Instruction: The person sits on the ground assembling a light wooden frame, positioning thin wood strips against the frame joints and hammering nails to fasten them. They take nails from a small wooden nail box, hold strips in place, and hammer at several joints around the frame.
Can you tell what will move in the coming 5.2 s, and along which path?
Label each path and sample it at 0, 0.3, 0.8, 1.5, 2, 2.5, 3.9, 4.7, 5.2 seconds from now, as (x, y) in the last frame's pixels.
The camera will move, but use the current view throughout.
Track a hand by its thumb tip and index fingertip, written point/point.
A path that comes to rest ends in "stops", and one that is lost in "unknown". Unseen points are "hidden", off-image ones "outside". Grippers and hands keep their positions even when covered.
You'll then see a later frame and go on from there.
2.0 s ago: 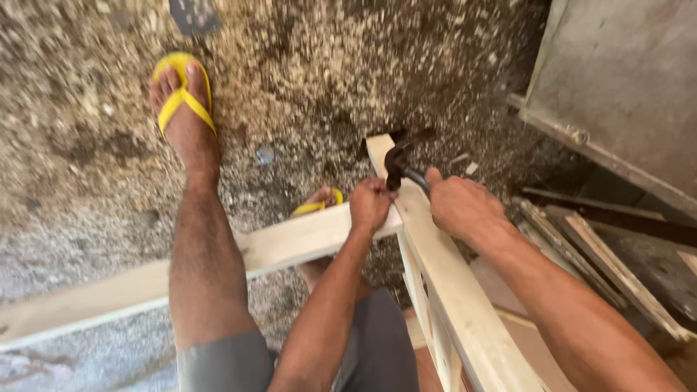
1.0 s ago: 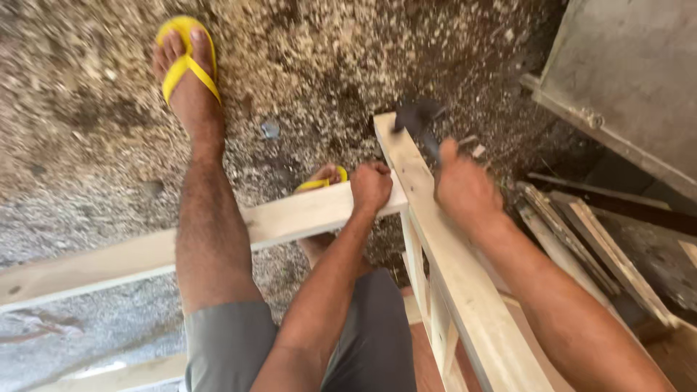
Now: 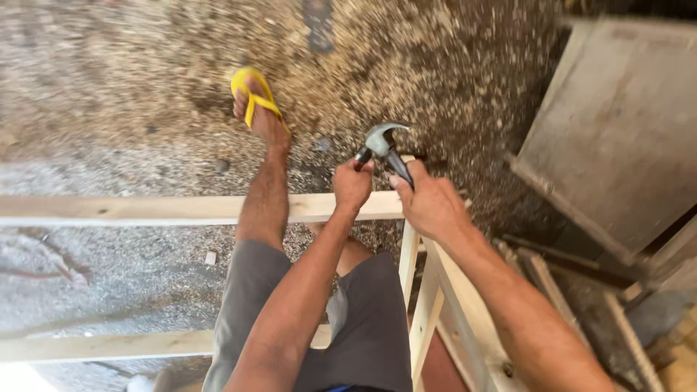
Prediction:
claw hammer with black handle: (396, 161) (189, 165) hidden hidden hidden hidden hidden hidden hidden
left hand: (371, 160)/(367, 165) (272, 131)/(274, 133) outside unknown
right hand: (396, 178)/(410, 173) (233, 169)/(254, 143) outside unknown

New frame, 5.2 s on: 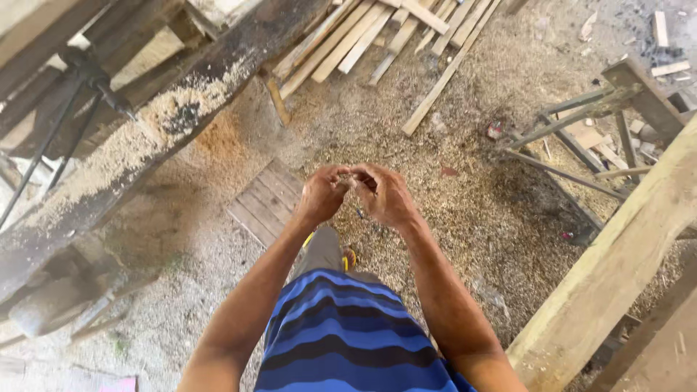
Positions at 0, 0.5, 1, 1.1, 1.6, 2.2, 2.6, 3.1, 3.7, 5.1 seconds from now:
small metal nails: (346, 179) (374, 171) (427, 140) (436, 114) outside outside hidden hidden hidden hidden
left hand: (350, 182)/(348, 171) (375, 174)/(370, 163) (423, 144)/(419, 134) (435, 117)/(432, 110) outside outside outside outside outside outside
right hand: (357, 181)/(353, 171) (390, 182)/(389, 166) (438, 141)/(438, 134) (450, 117)/(451, 109) outside outside outside outside outside outside

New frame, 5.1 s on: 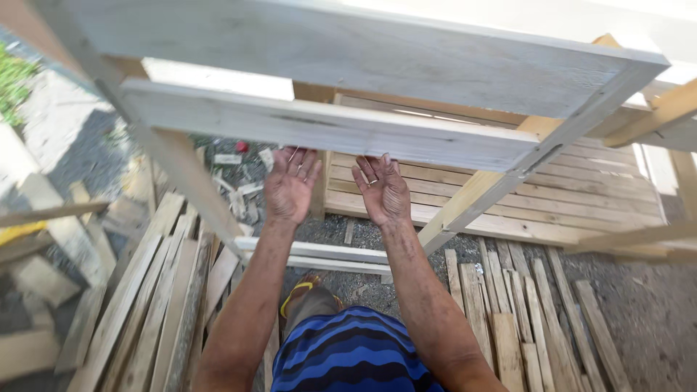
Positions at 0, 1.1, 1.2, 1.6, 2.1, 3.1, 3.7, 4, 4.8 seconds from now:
wooden headboard frame: (332, 128) (356, 201) (372, 213) (468, 356) outside hidden hidden hidden hidden
left hand: (281, 158)/(297, 144) (334, 207)/(351, 188) (352, 223)/(369, 203) (450, 367)/(471, 335) outside unknown
right hand: (381, 161)/(377, 153) (415, 221)/(422, 201) (439, 248)/(445, 223) outside outside unknown

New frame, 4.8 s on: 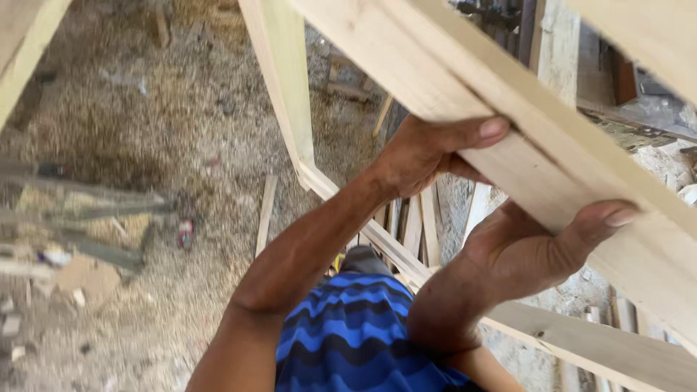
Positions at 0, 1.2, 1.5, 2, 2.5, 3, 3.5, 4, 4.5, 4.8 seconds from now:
wooden headboard frame: (512, 142) outside outside outside outside outside outside outside outside outside
left hand: (498, 130)/(509, 113) outside outside outside outside outside outside outside outside outside
right hand: (622, 227)/(641, 177) outside outside outside outside outside outside outside outside outside

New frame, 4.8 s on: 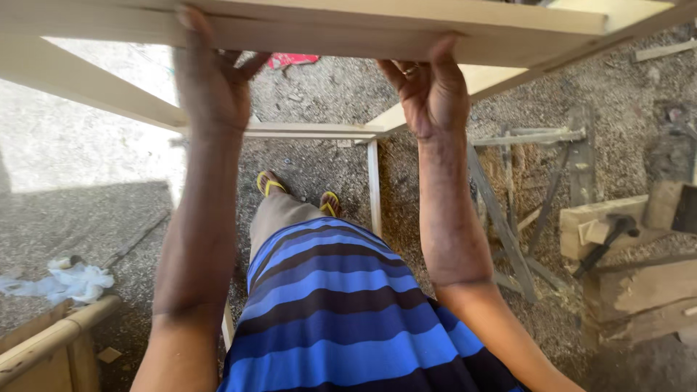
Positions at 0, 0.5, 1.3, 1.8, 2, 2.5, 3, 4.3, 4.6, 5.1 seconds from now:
wooden headboard frame: (327, 33) (309, 36) (308, 50) (314, 66) (314, 66) (318, 150) (317, 148) hidden hidden hidden
long wooden side rail: (375, 196) (375, 196) (375, 196) (375, 196) (375, 196) (367, 187) (369, 200) (381, 215) (376, 212) (373, 215)
left hand: (191, 25)/(212, 0) (202, 38)/(209, 12) (401, 86)/(385, 74) (354, 152)/(331, 115) (359, 162)/(345, 122) (371, 141)/(349, 131) (366, 137)/(347, 126) unknown
right hand: (425, 44)/(399, 15) (437, 41)/(423, 21) (404, 66)/(379, 65) (431, 148)/(426, 156) (388, 176)/(395, 182) (356, 187)/(376, 178) (366, 186)/(373, 181) (376, 196)/(387, 192) (370, 194)/(381, 189) (369, 188)/(379, 183)

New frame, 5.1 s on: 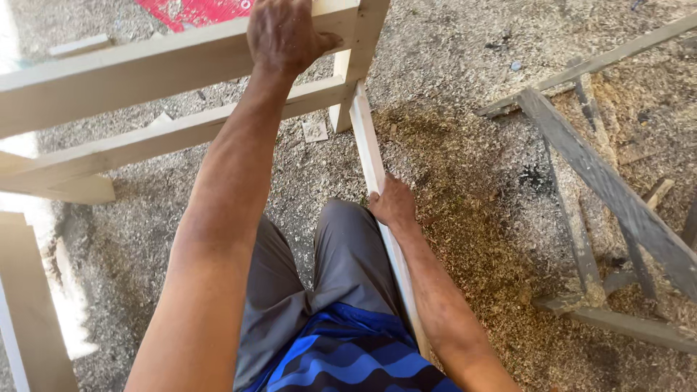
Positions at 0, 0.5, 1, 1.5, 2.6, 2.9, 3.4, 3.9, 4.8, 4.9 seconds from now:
claw hammer with black handle: outside outside outside outside outside outside outside outside outside (382, 5)
wooden headboard frame: hidden (214, 73) (261, 50) hidden hidden hidden hidden hidden hidden hidden
long wooden side rail: (389, 234) (391, 232) (409, 237) (409, 237) (409, 237) (409, 237) (409, 237) (409, 237) (402, 306) (397, 294)
right hand: (374, 190)/(390, 180) (371, 196)/(387, 189) (365, 140)/(379, 136) (403, 110)/(411, 119) outside outside outside outside outside (375, 16)/(372, 6)

